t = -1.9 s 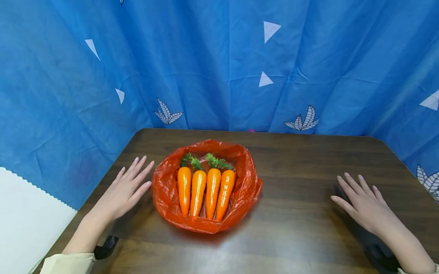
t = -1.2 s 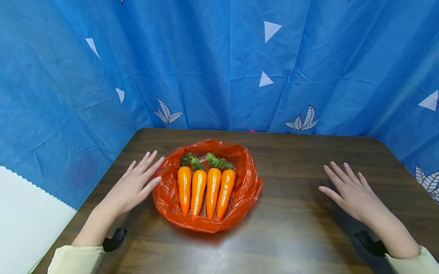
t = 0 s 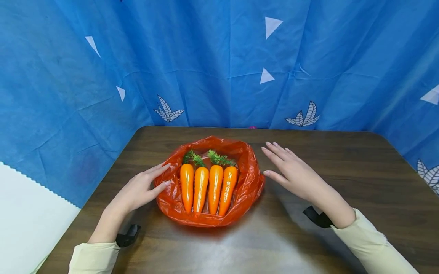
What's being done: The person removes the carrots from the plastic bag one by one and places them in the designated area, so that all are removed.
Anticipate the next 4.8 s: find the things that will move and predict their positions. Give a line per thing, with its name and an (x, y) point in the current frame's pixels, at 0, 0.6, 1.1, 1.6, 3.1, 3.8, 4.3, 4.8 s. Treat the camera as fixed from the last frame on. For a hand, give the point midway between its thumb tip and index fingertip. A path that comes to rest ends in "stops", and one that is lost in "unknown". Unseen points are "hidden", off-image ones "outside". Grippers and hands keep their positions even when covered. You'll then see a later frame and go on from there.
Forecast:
orange toy carrot: (228, 187) (228, 187) (227, 189) (227, 187) (223, 186) (222, 173) (218, 157) (247, 148)
right hand: (264, 163) (226, 175) (230, 182) (228, 180) (229, 183) (227, 174) (226, 160) (254, 151)

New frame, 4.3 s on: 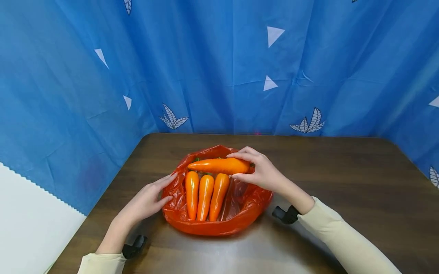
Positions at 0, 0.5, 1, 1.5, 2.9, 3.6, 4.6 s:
orange toy carrot: (222, 165) (251, 156) (285, 159) (299, 167) (296, 176) (300, 177) (300, 177)
right hand: (230, 167) (258, 159) (293, 162) (306, 169) (302, 176) (301, 166) (223, 173)

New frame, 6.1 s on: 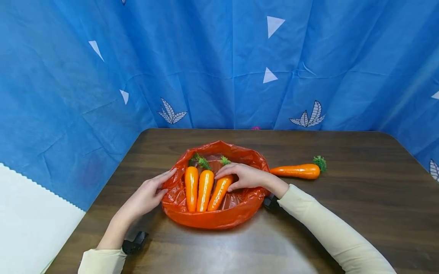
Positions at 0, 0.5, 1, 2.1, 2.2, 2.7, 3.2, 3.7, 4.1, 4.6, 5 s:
orange toy carrot: (220, 192) (221, 193) (223, 191) (226, 168) (227, 166) (227, 162) (246, 156) (275, 147) (289, 152) (308, 170) (311, 180)
right hand: (220, 186) (222, 188) (225, 187) (236, 166) (236, 165) (238, 161) (258, 155) (286, 148) (303, 153) (322, 171) (327, 181)

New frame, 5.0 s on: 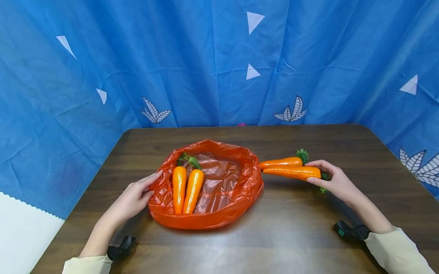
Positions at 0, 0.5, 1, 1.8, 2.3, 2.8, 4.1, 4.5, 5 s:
right hand: (309, 173) (306, 176) (307, 177) (307, 177) (312, 172) (290, 156) (194, 176) (192, 179) (195, 182)

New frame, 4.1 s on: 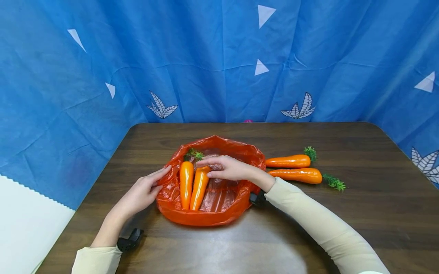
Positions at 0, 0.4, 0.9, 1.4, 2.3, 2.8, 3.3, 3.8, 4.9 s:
orange toy carrot: (200, 186) (199, 187) (202, 187) (205, 188) (208, 189) (206, 181) (205, 175) (209, 170) (233, 155)
right hand: (201, 171) (199, 175) (201, 177) (207, 180) (213, 186) (215, 177) (216, 170) (222, 165) (247, 152)

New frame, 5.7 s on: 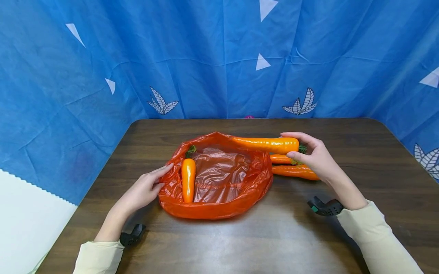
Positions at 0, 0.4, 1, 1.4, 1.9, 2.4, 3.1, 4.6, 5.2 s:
orange toy carrot: (270, 145) (292, 151) (313, 166) (311, 173) (311, 179) (308, 186) (303, 183) stops
right hand: (286, 143) (308, 151) (328, 168) (328, 172) (328, 180) (323, 185) (320, 185) (330, 183) (337, 168)

